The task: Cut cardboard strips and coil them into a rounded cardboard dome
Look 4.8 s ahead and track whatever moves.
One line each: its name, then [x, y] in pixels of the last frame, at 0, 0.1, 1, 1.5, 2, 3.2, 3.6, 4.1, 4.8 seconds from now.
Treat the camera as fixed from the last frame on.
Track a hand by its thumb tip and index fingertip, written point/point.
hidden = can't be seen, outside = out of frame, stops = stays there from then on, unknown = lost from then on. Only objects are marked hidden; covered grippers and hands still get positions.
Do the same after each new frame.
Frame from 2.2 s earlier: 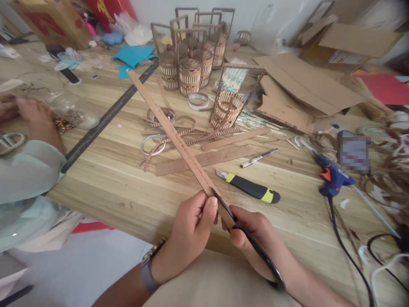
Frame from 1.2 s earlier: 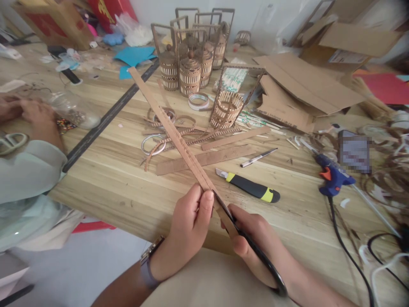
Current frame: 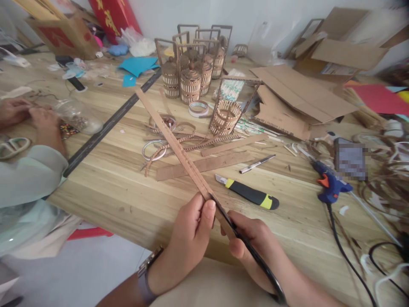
long cardboard strip: [185, 160] [185, 162] [194, 168] [194, 169] [199, 181] [197, 181] [200, 183] [202, 185] [202, 188]
left hand: [212, 201]/[209, 221] [212, 200]/[209, 220] [216, 205]/[216, 223] [207, 192]/[199, 213] [206, 194]/[199, 214] [206, 198]/[198, 220] [210, 201]/[205, 222] [211, 201]/[204, 222] [211, 198]/[208, 215]
right hand: [235, 250]/[231, 244] [234, 251]/[228, 243] [229, 240]/[224, 240] [232, 242]/[227, 244] [236, 240]/[223, 240] [233, 248]/[231, 249] [233, 242]/[231, 243] [234, 244]/[237, 247] [235, 249]/[235, 244]

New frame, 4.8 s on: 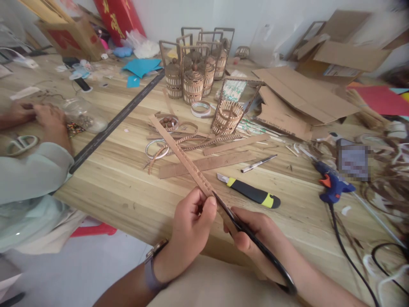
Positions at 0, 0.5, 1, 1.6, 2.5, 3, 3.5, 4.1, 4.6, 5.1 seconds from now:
black-handled scissors: [245, 229] [241, 230] [239, 227] [242, 226] [241, 221] [253, 222] [259, 232] [253, 231] [255, 235] [255, 235]
long cardboard strip: [204, 185] [201, 188] [200, 190] [200, 190] [205, 193] [216, 199] [229, 218] [229, 220] [233, 224] [234, 226]
left hand: [213, 195]/[210, 211] [208, 197]/[207, 213] [209, 198]/[205, 214] [207, 194]/[202, 209] [213, 195]/[208, 213] [213, 191]/[204, 207] [218, 204]/[210, 218] [220, 209]/[210, 221] [213, 204]/[206, 217] [217, 207]/[209, 220]
right hand: [236, 241]/[236, 240] [232, 240]/[236, 242] [223, 231]/[236, 234] [231, 239]/[232, 238] [226, 228]/[236, 230] [234, 233]/[254, 233] [234, 241]/[257, 241] [229, 238]/[254, 239] [234, 244]/[258, 246] [230, 237]/[254, 245]

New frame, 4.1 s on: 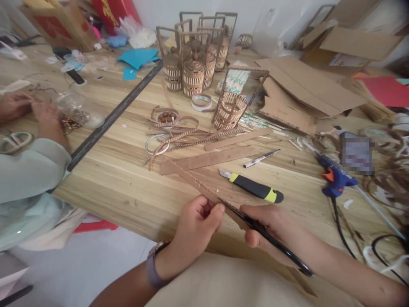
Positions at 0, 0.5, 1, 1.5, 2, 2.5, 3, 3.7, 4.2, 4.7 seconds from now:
black-handled scissors: [258, 227] [261, 231] [260, 231] [257, 230] [247, 227] [234, 216] [231, 213] [224, 210] [224, 212] hidden
long cardboard strip: [234, 217] [239, 221] [239, 222] [237, 222] [229, 224] [217, 216] [215, 214] [207, 210] [207, 213] [207, 215]
left hand: [225, 205]/[214, 218] [218, 200]/[210, 214] [221, 204]/[213, 217] [221, 205]/[212, 217] [208, 206]/[203, 220] [202, 197]/[195, 214] [203, 195]/[197, 212] [192, 190]/[187, 211] [193, 191]/[189, 212] [192, 194]/[187, 215]
right hand: [234, 235]/[259, 235] [239, 240]/[263, 241] [235, 233]/[258, 241] [231, 233]/[250, 238] [234, 243]/[247, 237] [221, 228]/[233, 228] [217, 224]/[226, 225] [205, 227]/[222, 221] [204, 222]/[223, 226] unknown

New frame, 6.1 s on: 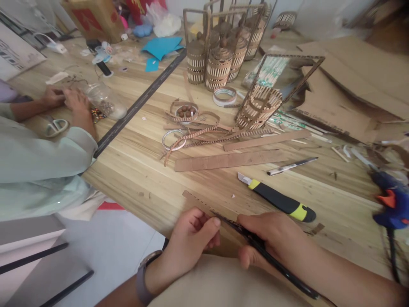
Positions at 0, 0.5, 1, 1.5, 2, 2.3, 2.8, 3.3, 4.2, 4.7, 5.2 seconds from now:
black-handled scissors: [258, 245] [260, 247] [259, 249] [257, 249] [256, 246] [252, 246] [250, 245] [251, 246] [266, 200] [335, 169] [304, 173]
long cardboard strip: [238, 240] [239, 242] [237, 244] [236, 243] [235, 243] [235, 246] [231, 244] [231, 246] [233, 247] [244, 236] [232, 212]
left hand: [224, 212]/[211, 228] [219, 212]/[210, 229] [223, 218]/[212, 234] [219, 212]/[210, 229] [218, 216]/[213, 229] [218, 217]/[214, 230] [216, 219]/[213, 231] [204, 212]/[203, 225] [193, 191]/[189, 204] [186, 185]/[178, 195] [171, 175]/[166, 182]
right hand: [227, 245]/[251, 248] [228, 250]/[248, 249] [224, 255]/[247, 250] [224, 256]/[249, 253] [223, 252]/[245, 250] [220, 258]/[239, 248] [222, 249]/[242, 252] [223, 257]/[251, 251] [265, 186]/[239, 173] [299, 151]/[286, 140] [305, 168]/[286, 163]

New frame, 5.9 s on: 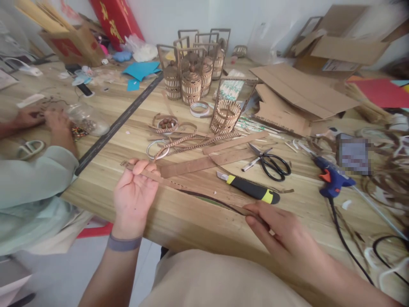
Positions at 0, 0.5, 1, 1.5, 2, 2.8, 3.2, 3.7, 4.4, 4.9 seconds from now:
long cardboard strip: [197, 194] [219, 108] [213, 146] [201, 158] [198, 159] [194, 147] [209, 148] [207, 161] stops
left hand: [138, 155]/[129, 163] [202, 182]/[206, 188] [221, 195]/[218, 202] [219, 186]/[215, 192] [224, 189]/[221, 193] [225, 194]/[223, 198] [228, 196]/[229, 209] [214, 208]/[214, 218] [213, 207]/[215, 213] [210, 209]/[213, 217]
right hand: [250, 214]/[243, 217] [226, 189]/[221, 196] [215, 179]/[209, 185] [219, 194]/[215, 193] [227, 193]/[222, 197] [228, 197]/[222, 205] [232, 198]/[229, 205] [222, 204]/[223, 213] [222, 207]/[217, 205] [227, 198]/[224, 204]

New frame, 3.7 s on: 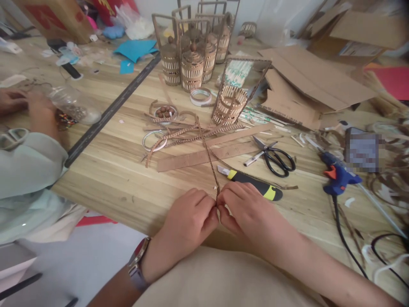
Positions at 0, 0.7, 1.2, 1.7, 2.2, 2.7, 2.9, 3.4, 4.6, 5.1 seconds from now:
left hand: [214, 206]/[214, 216] [213, 206]/[215, 213] [210, 208]/[213, 218] [218, 204]/[223, 192] [216, 197]/[226, 186] [218, 195]/[226, 185] [216, 190]/[225, 184] [217, 195]/[225, 184] [217, 193]/[226, 185] [218, 195]/[227, 188]
right hand: [223, 203]/[223, 212] [223, 207]/[218, 206] [229, 198]/[226, 206] [219, 205]/[216, 207] [213, 204]/[208, 207] [217, 194]/[213, 201] [211, 198]/[209, 197] [222, 190]/[218, 192] [218, 194]/[214, 197] [221, 192]/[220, 194]

